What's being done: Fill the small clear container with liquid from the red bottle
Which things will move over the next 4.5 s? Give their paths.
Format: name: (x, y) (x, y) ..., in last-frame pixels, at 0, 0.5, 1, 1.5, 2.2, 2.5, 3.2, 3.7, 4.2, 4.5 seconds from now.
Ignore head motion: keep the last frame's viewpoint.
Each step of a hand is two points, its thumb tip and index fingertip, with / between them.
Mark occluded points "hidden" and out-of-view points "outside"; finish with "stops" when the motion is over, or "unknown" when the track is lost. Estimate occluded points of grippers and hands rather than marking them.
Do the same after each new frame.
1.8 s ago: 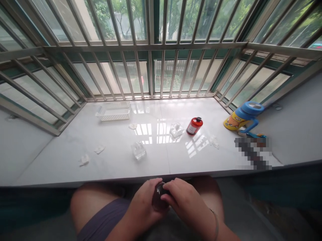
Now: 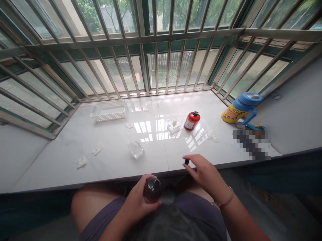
red bottle with white label: (152, 190) (161, 153) (167, 148) (164, 148) (165, 148) (165, 148) (160, 142) (153, 140) stops
small black bottle cap: (187, 161) (203, 143) stops
small clear square container: (136, 151) (136, 151) (136, 151) (138, 148) (142, 154) (142, 155) (148, 160) (154, 160) (163, 161) (163, 162)
white pump top with tube: (135, 145) (135, 145) (135, 145) (137, 146) (141, 152) (141, 153) (147, 157) (152, 158) (163, 158) (164, 158)
left hand: (158, 202)/(155, 178) (169, 160)/(159, 144) (142, 157)/(123, 148) (146, 151)/(142, 144) (150, 158)/(144, 147) (150, 159)/(144, 152) (157, 164)/(151, 152) (160, 165)/(154, 153) (166, 165)/(165, 153) (168, 165)/(167, 154)
right hand: (187, 165)/(183, 159) (202, 145)/(202, 139) (170, 162)/(177, 145) (161, 156)/(168, 139) (160, 155)/(167, 141) (161, 155)/(168, 141) (159, 148)/(163, 135) (164, 156)/(159, 148) (163, 161)/(165, 151) (164, 161)/(166, 155)

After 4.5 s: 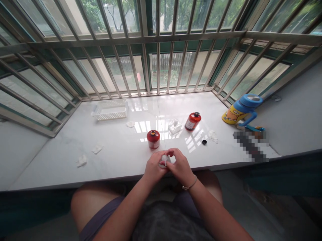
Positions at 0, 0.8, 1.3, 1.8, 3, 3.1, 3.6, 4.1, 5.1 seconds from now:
white pump top with tube: (165, 158) (165, 158) (165, 158) (165, 158) (170, 162) (172, 164) (170, 171) (169, 175) (170, 176)
left hand: (168, 165)/(168, 154) (172, 167)/(168, 153) (172, 168)/(166, 155) (170, 165)/(162, 157) stops
right hand: (164, 160)/(167, 155) (171, 157)/(171, 151) (179, 161)/(176, 156) (163, 165)/(171, 147) (171, 166)/(176, 152) (172, 168)/(176, 154) (172, 172)/(173, 161) (171, 174)/(173, 164) (171, 175)/(172, 167)

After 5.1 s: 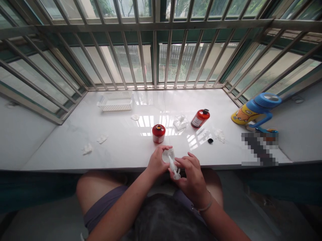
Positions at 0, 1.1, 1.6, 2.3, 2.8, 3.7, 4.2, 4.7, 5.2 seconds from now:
red bottle with white label: (158, 134) (158, 134) (158, 134) (158, 134) (158, 134) (152, 148) (155, 153) (157, 155) (158, 155)
small clear square container: (168, 156) (168, 156) (168, 156) (169, 156) (167, 157) (178, 154) (175, 153) stops
white pump top with tube: (175, 171) (234, 140) (223, 138) stops
left hand: (171, 163)/(168, 151) (176, 164)/(168, 151) (175, 164)/(168, 151) (177, 166)/(170, 150) (159, 141)/(151, 131) (160, 154)/(152, 140) (160, 162)/(154, 143) (161, 163)/(159, 146) (162, 163)/(160, 145)
right hand: (175, 170)/(177, 162) (226, 135)/(236, 137) (218, 137)/(227, 136) (193, 153)/(188, 152) (168, 166)/(171, 145) (176, 161)/(182, 147) (175, 161)/(177, 145) (177, 158)/(174, 142) (180, 157)/(171, 142)

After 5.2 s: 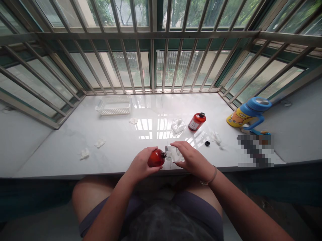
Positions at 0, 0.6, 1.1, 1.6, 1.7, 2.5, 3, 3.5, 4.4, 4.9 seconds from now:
small clear square container: (174, 154) (174, 153) (173, 152) (173, 151) (173, 151) (172, 150) stops

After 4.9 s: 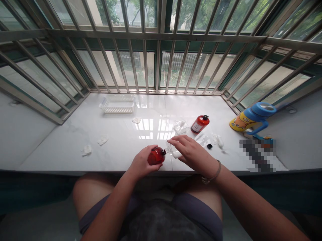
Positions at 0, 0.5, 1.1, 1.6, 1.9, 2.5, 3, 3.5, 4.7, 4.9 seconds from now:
right hand: (181, 154)/(167, 143) (181, 153)/(167, 142) (180, 152)/(166, 141) (180, 151)/(166, 141) (179, 150)/(166, 141) (179, 149)/(166, 140) (179, 148)/(166, 140) (178, 147)/(165, 140) (176, 145)/(165, 139) (176, 145)/(164, 140)

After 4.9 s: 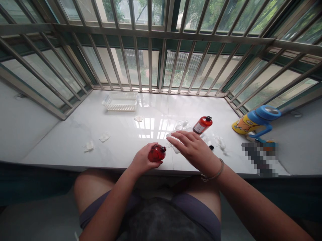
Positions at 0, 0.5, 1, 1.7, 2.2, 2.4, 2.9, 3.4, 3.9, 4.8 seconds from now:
small clear square container: (175, 144) (174, 143) (173, 142) (172, 140) (171, 138) (171, 138) (170, 137) (170, 136) (170, 135) (167, 136)
right hand: (179, 145)/(168, 139) (177, 146)/(166, 140) (176, 146)/(165, 141) (176, 146)/(165, 141) (177, 145)/(164, 141) (176, 145)/(164, 141) (176, 145)/(164, 140) (175, 145)/(163, 141) (175, 144)/(163, 141) (172, 145)/(161, 142)

